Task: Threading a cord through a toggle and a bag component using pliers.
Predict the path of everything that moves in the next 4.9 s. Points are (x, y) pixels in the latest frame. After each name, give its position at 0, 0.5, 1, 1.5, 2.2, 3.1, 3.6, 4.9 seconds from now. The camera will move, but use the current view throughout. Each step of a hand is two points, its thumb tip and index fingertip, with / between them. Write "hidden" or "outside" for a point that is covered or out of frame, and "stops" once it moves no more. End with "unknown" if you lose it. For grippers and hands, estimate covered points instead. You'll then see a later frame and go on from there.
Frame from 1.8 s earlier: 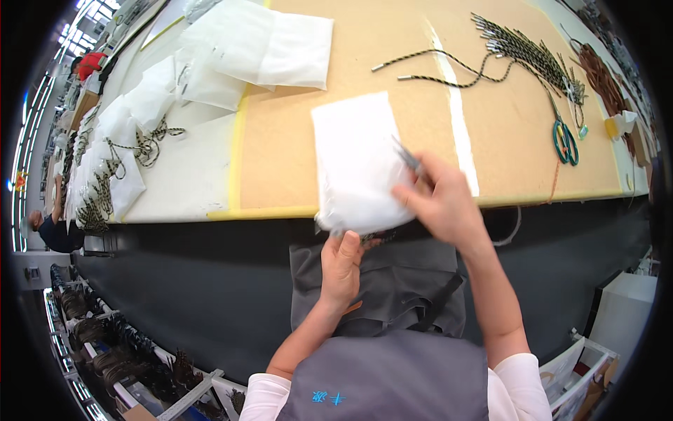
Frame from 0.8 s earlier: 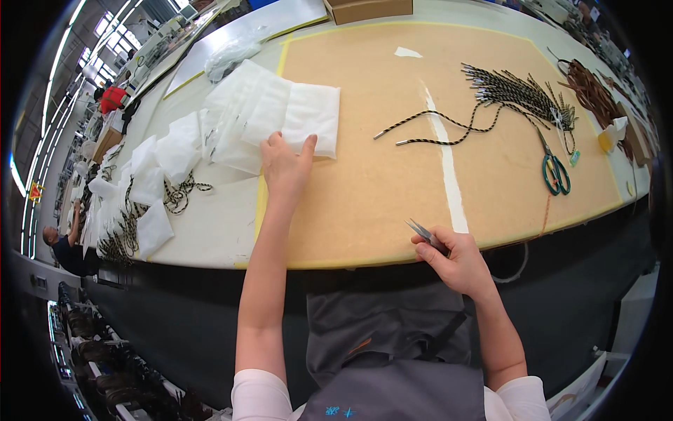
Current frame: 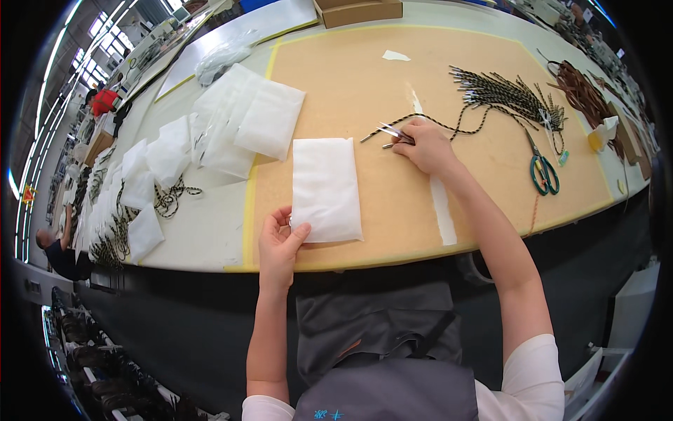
white fabric pouch: (326, 189) (368, 213) (368, 213) (365, 230) (377, 225) (378, 226) (372, 227) (363, 218)
metal tweezers with yellow grip: (397, 134) (554, 191) (580, 269) (446, 243) (443, 283) (390, 318) (423, 296) (460, 189)
black and yellow braided cord: (459, 124) (476, 178) (481, 328) (424, 300) (413, 294) (425, 287) hidden (378, 281)
left hand: (307, 223)/(296, 207) (363, 285)/(361, 280) (388, 266)/(396, 271) (368, 288)/(370, 291) (373, 288)/(372, 289) (377, 288)/(380, 274) (371, 283)/(367, 277) (372, 290)/(380, 282)
right hand: (400, 140)/(405, 138) (546, 201)/(543, 183) (586, 248)/(584, 226) (429, 247)/(434, 243) (427, 294)/(422, 285) (391, 282)/(383, 282) (393, 296)/(394, 291) (410, 277)/(407, 270)

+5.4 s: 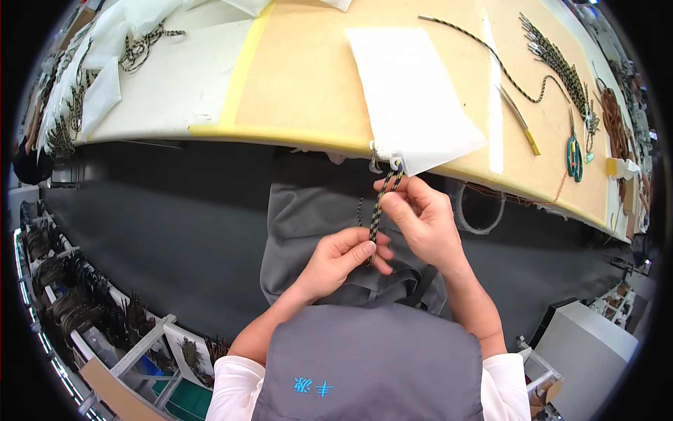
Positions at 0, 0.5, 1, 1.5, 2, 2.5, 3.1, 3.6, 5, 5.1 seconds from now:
white fabric pouch: (412, 100) (410, 104) (414, 99) (407, 84) (429, 66) (430, 63) (430, 63) (433, 67) (423, 85) (417, 78)
black and yellow braided cord: (379, 210) (382, 218) (392, 223) (385, 218) (392, 189) (398, 181) (399, 179) (397, 176) (404, 161) (396, 161)
left hand: (372, 245)/(387, 242) (388, 253)/(400, 232) (388, 253)/(396, 230) (377, 253)/(386, 233) (386, 220)/(394, 197) (386, 223)/(391, 207) (380, 218)/(388, 212) (381, 230)/(386, 219) (396, 175)/(403, 176) (395, 175)/(399, 177)
right hand: (385, 198)/(384, 193) (389, 274)/(388, 245) (422, 312)/(424, 306) (456, 117)/(454, 85) (447, 109)/(457, 87) (401, 190)/(397, 190) (393, 199)/(393, 208) (389, 201)/(391, 211) (430, 137)/(432, 132) (409, 127)/(410, 123)

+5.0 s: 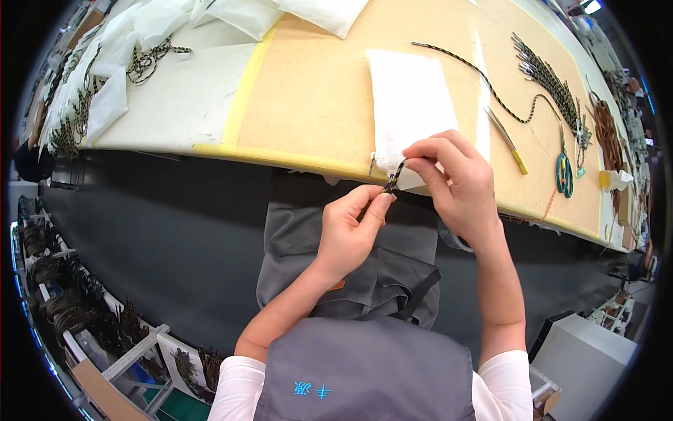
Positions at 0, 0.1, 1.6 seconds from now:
white fabric pouch: (412, 111) (406, 104) (421, 127)
right hand: (416, 161)/(418, 156) (396, 153)/(397, 149) (404, 221)/(412, 215)

